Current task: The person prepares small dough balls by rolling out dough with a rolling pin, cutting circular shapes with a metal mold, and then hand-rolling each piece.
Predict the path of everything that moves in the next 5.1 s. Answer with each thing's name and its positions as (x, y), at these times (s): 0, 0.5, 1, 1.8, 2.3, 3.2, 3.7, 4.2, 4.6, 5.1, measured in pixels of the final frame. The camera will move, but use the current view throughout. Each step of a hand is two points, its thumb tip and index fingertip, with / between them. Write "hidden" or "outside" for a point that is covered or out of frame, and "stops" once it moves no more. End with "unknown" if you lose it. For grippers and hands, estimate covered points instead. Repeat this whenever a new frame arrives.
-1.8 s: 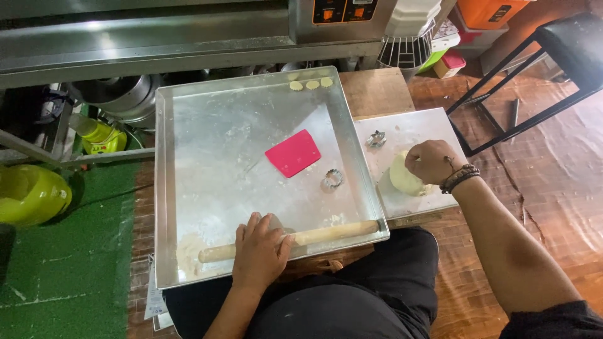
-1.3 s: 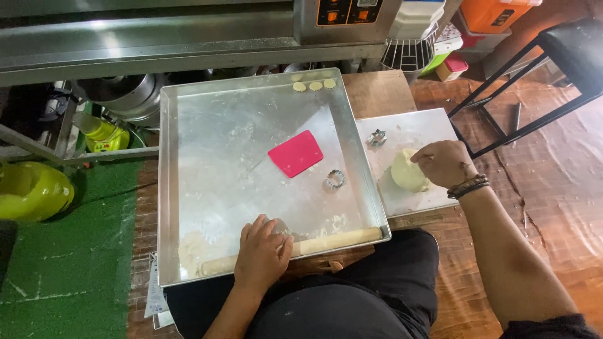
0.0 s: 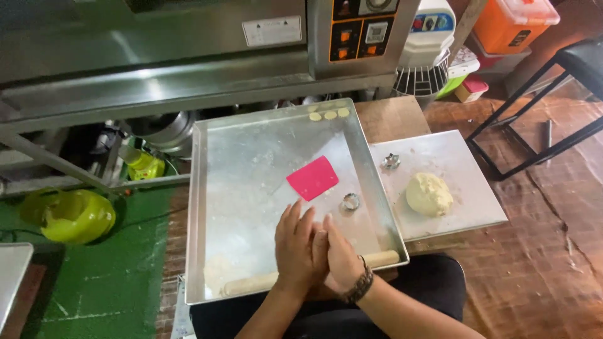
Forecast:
left hand: (318, 231)/(312, 210) (301, 225)/(310, 214) (304, 226)/(308, 207) (301, 231)/(306, 209) (313, 250)/(305, 223) (310, 249)/(315, 229) (302, 242)/(303, 232) (304, 244)/(301, 238) (312, 250)/(313, 235) (307, 243)/(306, 230)
right hand: (325, 223)/(300, 226) (301, 254)/(294, 239) (305, 257)/(297, 241) (308, 250)/(304, 250) (312, 237)/(311, 237) (319, 241)/(314, 235) (326, 247)/(311, 231) (314, 248)/(313, 241) (323, 242)/(326, 241) (329, 246)/(314, 240)

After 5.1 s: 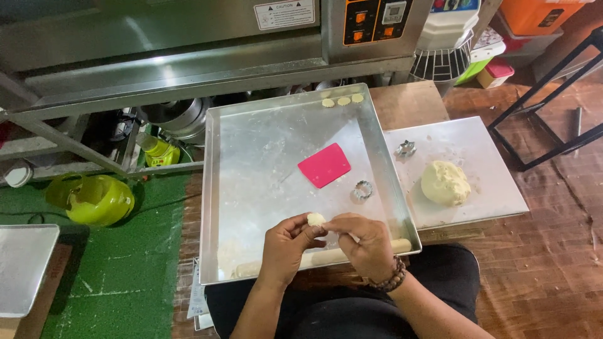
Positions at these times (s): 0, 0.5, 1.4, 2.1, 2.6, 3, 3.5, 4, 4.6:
small dough piece: (316, 219) (320, 226) (316, 231) (324, 226) (322, 234) (325, 230) (315, 234) (323, 229) (321, 242)
left hand: (318, 227)/(318, 214) (314, 229)/(317, 216) (321, 239)/(324, 232) (319, 233)/(321, 220) (315, 231)/(313, 230) (319, 232)/(326, 233) (321, 239)/(323, 232) (320, 242)/(318, 220) (318, 233)/(316, 231)
right hand: (340, 231)/(326, 225) (325, 232)/(325, 224) (325, 234)/(322, 224) (330, 234)/(331, 220) (329, 240)/(328, 232) (330, 237)/(332, 229) (332, 236)/(323, 230) (332, 230)/(330, 224) (327, 240)/(328, 235)

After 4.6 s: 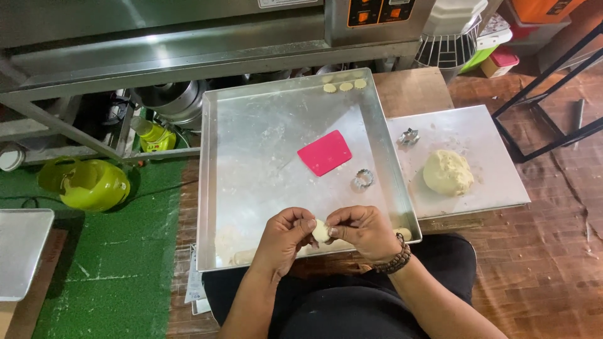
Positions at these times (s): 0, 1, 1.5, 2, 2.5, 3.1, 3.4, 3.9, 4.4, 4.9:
small dough piece: (320, 231) (310, 223) (314, 225) (312, 224) (321, 218) (321, 231) (322, 226) (322, 230) (323, 222) (315, 226)
left hand: (317, 222)/(315, 220) (319, 224)/(322, 222) (316, 232)/(323, 215) (328, 228)/(324, 225) (322, 230)/(315, 210) (322, 229)/(318, 227) (316, 221)/(314, 224) (333, 247)/(330, 232) (320, 228)/(322, 214) (318, 224)/(321, 199)
right hand: (327, 229)/(327, 224) (314, 237)/(316, 218) (325, 225)/(321, 223) (327, 220)/(320, 220) (330, 214)/(326, 212) (327, 228)/(323, 227) (328, 225)/(326, 222) (324, 231)/(326, 220) (325, 223)/(325, 214) (316, 233)/(319, 220)

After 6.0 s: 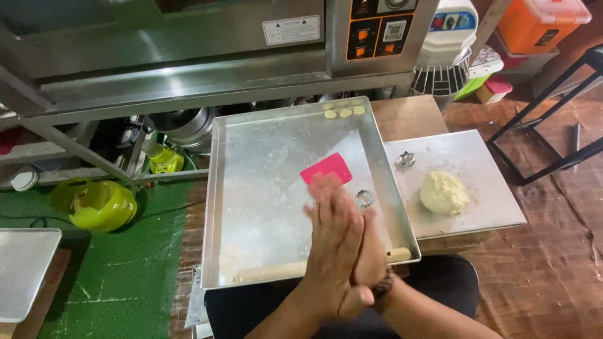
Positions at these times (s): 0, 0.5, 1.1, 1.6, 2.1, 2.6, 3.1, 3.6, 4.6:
left hand: (366, 292)/(372, 211) (351, 282)/(351, 212) (356, 268)/(349, 220) (342, 251)/(325, 197) (372, 284)/(367, 220) (356, 253)/(341, 198) (358, 267)/(352, 213) (340, 245)/(325, 198) (337, 238)/(324, 198)
right hand: (326, 245)/(305, 216) (341, 219)/(311, 198) (343, 210)/(311, 198) (367, 279)/(355, 211) (362, 245)/(336, 184) (349, 238)/(330, 196) (341, 233)/(319, 214) (330, 228)/(312, 218) (316, 235)/(305, 237)

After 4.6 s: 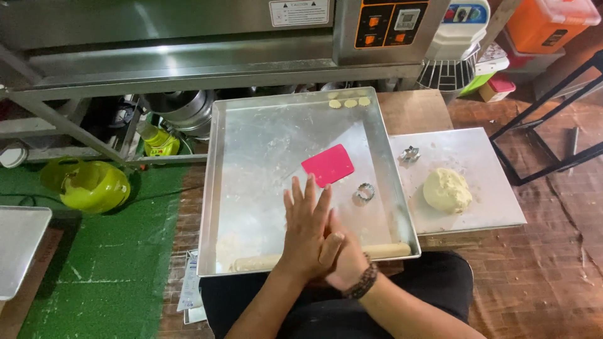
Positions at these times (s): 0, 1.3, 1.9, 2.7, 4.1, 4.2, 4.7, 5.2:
wooden rolling pin: (322, 257) (320, 256) (321, 254) (322, 228) (323, 224) (322, 223) (322, 219) (321, 215)
left hand: (342, 232)/(331, 190) (308, 258)/(313, 248) (312, 255)/(311, 254) (313, 232)/(314, 225) (314, 199)/(300, 188) (314, 197)/(300, 186) (313, 191)/(300, 181) (310, 183)/(298, 174)
right hand: (318, 228)/(306, 229) (347, 229)/(345, 229) (345, 254)/(348, 246) (342, 224)/(343, 218) (334, 201)/(337, 181) (334, 200)/(337, 180) (334, 193)/(337, 174) (333, 184)/(337, 167)

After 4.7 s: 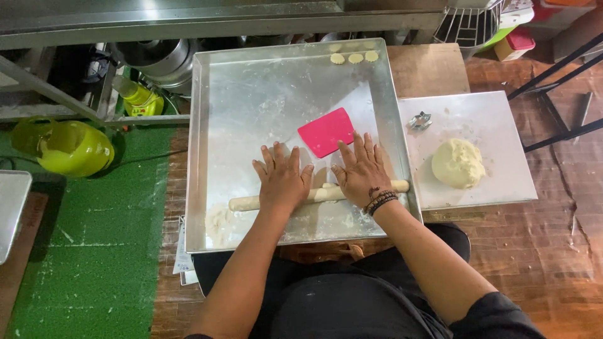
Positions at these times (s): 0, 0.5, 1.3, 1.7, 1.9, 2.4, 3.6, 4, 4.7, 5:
wooden rolling pin: (319, 195) (319, 190) (317, 174) (317, 173) (317, 175) (318, 181) (320, 199) (320, 207) (321, 204) (320, 195)
left hand: (310, 164)/(296, 151) (308, 155)/(294, 143) (307, 132)/(295, 121) (305, 128)/(294, 120) (306, 133)/(295, 123) (309, 147)/(298, 137) (313, 176)/(299, 164) (314, 189)/(301, 174) (313, 184)/(301, 168) (312, 169)/(300, 155)
right hand: (334, 166)/(338, 145) (333, 156)/(338, 136) (334, 132)/(341, 118) (334, 128)/(341, 116) (335, 132)/(343, 120) (335, 143)/(345, 130) (336, 173)/(344, 155) (340, 184)/(346, 166) (347, 179)/(351, 159) (346, 165)/(350, 148)

